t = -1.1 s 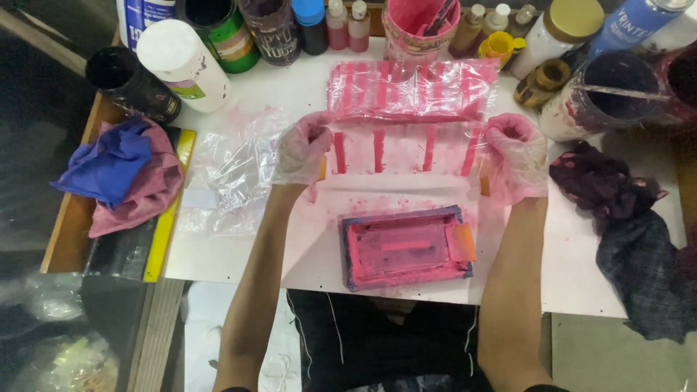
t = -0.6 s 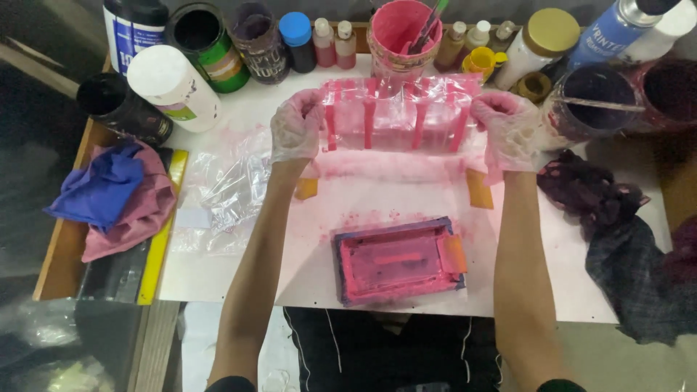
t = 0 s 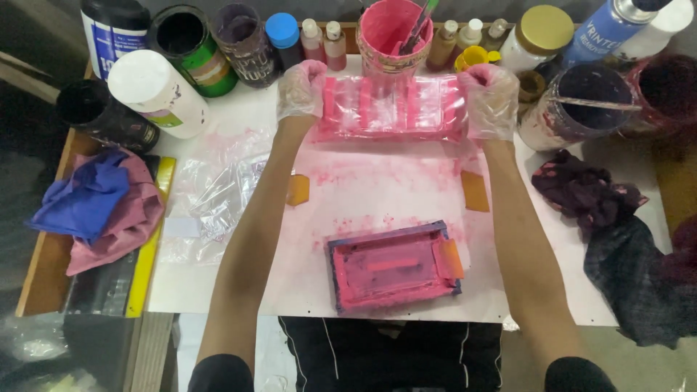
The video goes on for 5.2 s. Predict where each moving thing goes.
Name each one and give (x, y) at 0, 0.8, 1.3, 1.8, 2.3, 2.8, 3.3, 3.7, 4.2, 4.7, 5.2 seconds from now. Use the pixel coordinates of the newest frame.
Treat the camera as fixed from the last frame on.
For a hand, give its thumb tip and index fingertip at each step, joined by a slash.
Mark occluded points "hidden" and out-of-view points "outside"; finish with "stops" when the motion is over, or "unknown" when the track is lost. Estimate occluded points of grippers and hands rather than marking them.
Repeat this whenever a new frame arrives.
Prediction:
plain clear plastic sheet: hidden hidden hidden hidden hidden hidden hidden hidden (231, 203) (214, 215) (286, 171)
left hand: (320, 74)/(326, 69) (320, 67)/(326, 60) (383, 101)/(376, 80) (436, 130)/(421, 94) (439, 175)/(440, 148) (438, 195)/(436, 173) (328, 153)/(329, 181) (155, 179)/(176, 169) (95, 232)/(129, 219) (105, 229)/(137, 222) (296, 175)/(271, 142)
right hand: (463, 72)/(463, 73) (487, 61)/(486, 55) (424, 95)/(427, 85) (453, 45)/(439, 48) (458, 73)/(459, 35) (490, 97)/(472, 64) (356, 92)/(353, 105) (232, 159)/(226, 161) (231, 208)/(249, 208) (218, 200)/(221, 199) (286, 143)/(290, 144)

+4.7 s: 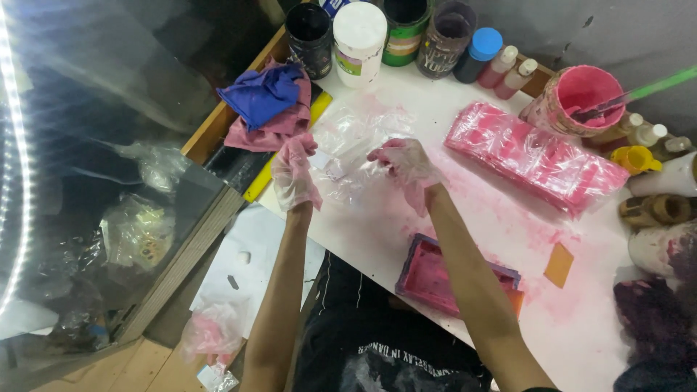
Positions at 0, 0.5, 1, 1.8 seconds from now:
plain clear plastic sheet: (362, 166) (445, 167) (469, 166) (437, 169)
left hand: (296, 135)/(315, 141) (447, 173)/(453, 142) (433, 132)/(437, 116) (442, 148)/(428, 145)
right hand: (373, 156)/(372, 156) (460, 147)/(463, 150) (517, 128)/(506, 150) (453, 144)/(446, 144)

